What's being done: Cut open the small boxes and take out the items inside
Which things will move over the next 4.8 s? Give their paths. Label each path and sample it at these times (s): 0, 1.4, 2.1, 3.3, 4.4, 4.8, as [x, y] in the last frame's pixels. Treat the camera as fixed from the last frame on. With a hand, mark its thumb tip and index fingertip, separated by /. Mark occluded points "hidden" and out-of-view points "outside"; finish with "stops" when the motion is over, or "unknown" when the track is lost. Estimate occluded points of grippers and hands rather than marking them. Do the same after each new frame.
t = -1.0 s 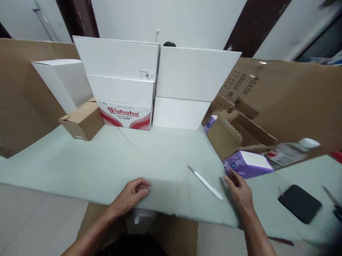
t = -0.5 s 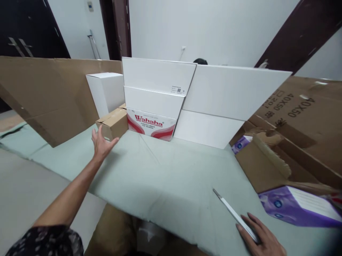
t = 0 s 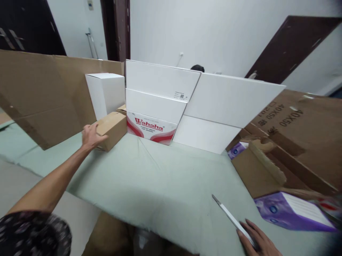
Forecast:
small brown cardboard box: [110, 130] [182, 198] [177, 197] [180, 195] [182, 197] [182, 208]
white utility knife: [232, 219] [226, 213] [186, 191] hidden [252, 236] [252, 236]
left hand: [106, 136]/[98, 125] [160, 184]/[165, 171] [154, 187]/[165, 171] [153, 184]/[161, 172] [155, 194]/[153, 183] [146, 198]/[154, 195]
right hand: [239, 229]/[237, 223] [231, 219]/[227, 215] [193, 195]/[186, 191] unknown

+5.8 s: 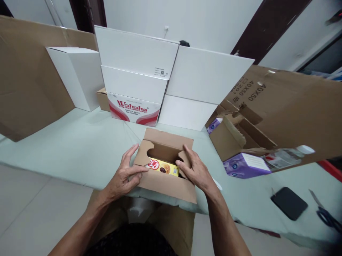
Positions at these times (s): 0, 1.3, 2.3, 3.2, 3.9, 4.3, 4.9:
small brown cardboard box: [166, 166] [165, 168] [164, 169] [164, 170] [165, 162] [173, 186] [173, 186]
yellow snack box: [163, 167] [163, 167] [161, 164] [171, 149] [228, 162] [215, 180] hidden
left hand: [138, 172]/[149, 169] [138, 169]/[129, 147] [139, 170]/[127, 147] [140, 169]/[129, 146] [137, 162]/[123, 140] [167, 190]/[157, 148] [161, 168]/[147, 138]
right hand: [177, 160]/[182, 145] [205, 169]/[200, 161] [175, 173]/[163, 161] [181, 158]/[182, 145] [249, 170]/[236, 162] [219, 155]/[205, 152] [220, 192]/[237, 166]

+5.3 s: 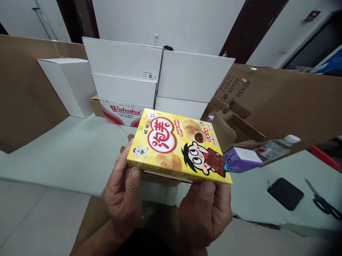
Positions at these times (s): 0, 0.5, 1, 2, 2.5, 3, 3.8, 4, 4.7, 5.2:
small brown cardboard box: [158, 178] [158, 178] [158, 178] [161, 158] [166, 159] outside [295, 202] [284, 193] [255, 167] [242, 151]
yellow snack box: [181, 147] [176, 147] [165, 147] [112, 144] [110, 146] [158, 172] [165, 193] [177, 213] [179, 205] [183, 206]
purple tissue pack: [243, 160] [243, 160] [243, 160] [243, 160] [243, 160] [243, 160] [243, 160] [243, 160] [218, 139] [213, 133]
left hand: [135, 167]/[128, 148] [135, 164]/[129, 148] [114, 160]/[125, 150] [93, 149]/[95, 136] [90, 149]/[91, 136] [139, 167]/[141, 156] [149, 179]/[146, 169] [163, 189]/[161, 183] [165, 184]/[162, 182] [169, 184]/[165, 181]
right hand: [205, 180]/[214, 157] [199, 177]/[211, 156] [181, 184]/[206, 161] [185, 181]/[193, 166] [196, 182]/[187, 174] outside [303, 229]/[303, 239] [298, 224]/[298, 231] [265, 186]/[267, 193] [247, 165]/[248, 168]

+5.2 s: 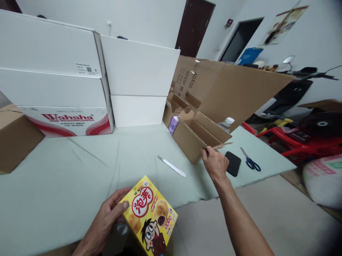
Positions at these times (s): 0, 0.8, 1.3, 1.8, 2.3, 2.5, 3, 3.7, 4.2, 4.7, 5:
small brown cardboard box: [199, 137] [184, 120] [181, 117] stops
white utility knife: [172, 166] [172, 166] [172, 166] [172, 166] [172, 166] [172, 166] [172, 166] [172, 166] [165, 163] [161, 157] [143, 157]
yellow snack box: [150, 217] [153, 205] [181, 174] [192, 134] [190, 133] [185, 132] stops
small brown cardboard box: [17, 137] [17, 137] [17, 137] [17, 137] [17, 137] [17, 137] outside [79, 183] [127, 172] [122, 169] [128, 166]
purple tissue pack: [174, 125] [167, 111] [166, 111] [166, 111] [166, 111] [166, 111] hidden hidden hidden hidden hidden
left hand: [130, 199]/[132, 191] [131, 191]/[132, 185] [153, 196]/[148, 175] [135, 198]/[136, 194] [128, 197]/[130, 192] [90, 191]/[92, 185] outside [34, 219]/[32, 187] [98, 198]/[92, 157] [95, 183]/[89, 152] [94, 174]/[93, 151]
right hand: [202, 149]/[204, 151] [178, 137]/[183, 124] [186, 174]/[179, 162] [195, 139]/[196, 138] [183, 141]/[185, 144] [181, 143]/[183, 144] [181, 148]/[182, 150] [180, 151]/[180, 151] [170, 165]/[169, 163] [168, 159]/[167, 162] [157, 160]/[156, 159]

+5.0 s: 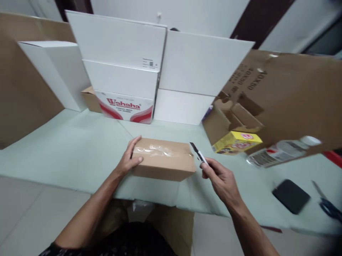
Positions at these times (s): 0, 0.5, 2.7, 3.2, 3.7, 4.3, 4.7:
white utility knife: [200, 156] [163, 150] hidden [195, 153] [225, 159] [197, 163] [199, 170]
small brown cardboard box: [163, 159] [150, 160] [160, 160] [163, 161] [163, 161] [163, 164] [164, 167]
left hand: [142, 157]/[140, 137] [139, 158]/[140, 138] [135, 158]/[138, 141] [134, 158]/[137, 142] [135, 158]/[137, 142] [137, 162]/[132, 147] [141, 168]/[134, 169]
right hand: [201, 162]/[197, 161] [168, 152]/[168, 156] unknown

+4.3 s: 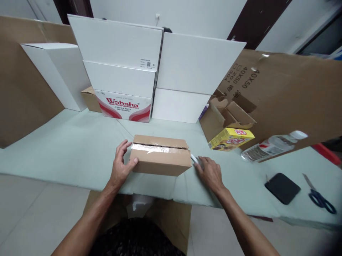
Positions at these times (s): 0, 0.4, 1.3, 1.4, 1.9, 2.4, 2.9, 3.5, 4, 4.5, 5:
white utility knife: [194, 159] [196, 167] stops
small brown cardboard box: [160, 155] [161, 158] [162, 163] [163, 159] [163, 156] [161, 155] [159, 155] [161, 156] [161, 156] [161, 155] [161, 159]
purple tissue pack: hidden [160, 154] [160, 154] [160, 154] [160, 154] [160, 154] [160, 154] [158, 152] [149, 149] [150, 147] [164, 137]
left hand: [136, 157]/[131, 144] [140, 162]/[134, 163] [140, 165]/[149, 163] [139, 166]/[149, 163] [143, 162]/[148, 153] [136, 159]/[127, 142] [134, 159]/[130, 145] [144, 159]/[145, 155] [145, 159]/[147, 155] [145, 159]/[147, 158] [144, 157]/[146, 157]
right hand: [197, 162]/[196, 159] [194, 174]/[188, 165] [174, 159]/[173, 149] [171, 155]/[172, 141] [181, 149]/[178, 137] [197, 154]/[193, 147] [175, 156]/[178, 159] [166, 156]/[168, 151] [156, 147]/[166, 150] [158, 148]/[165, 138] [179, 134]/[185, 126]

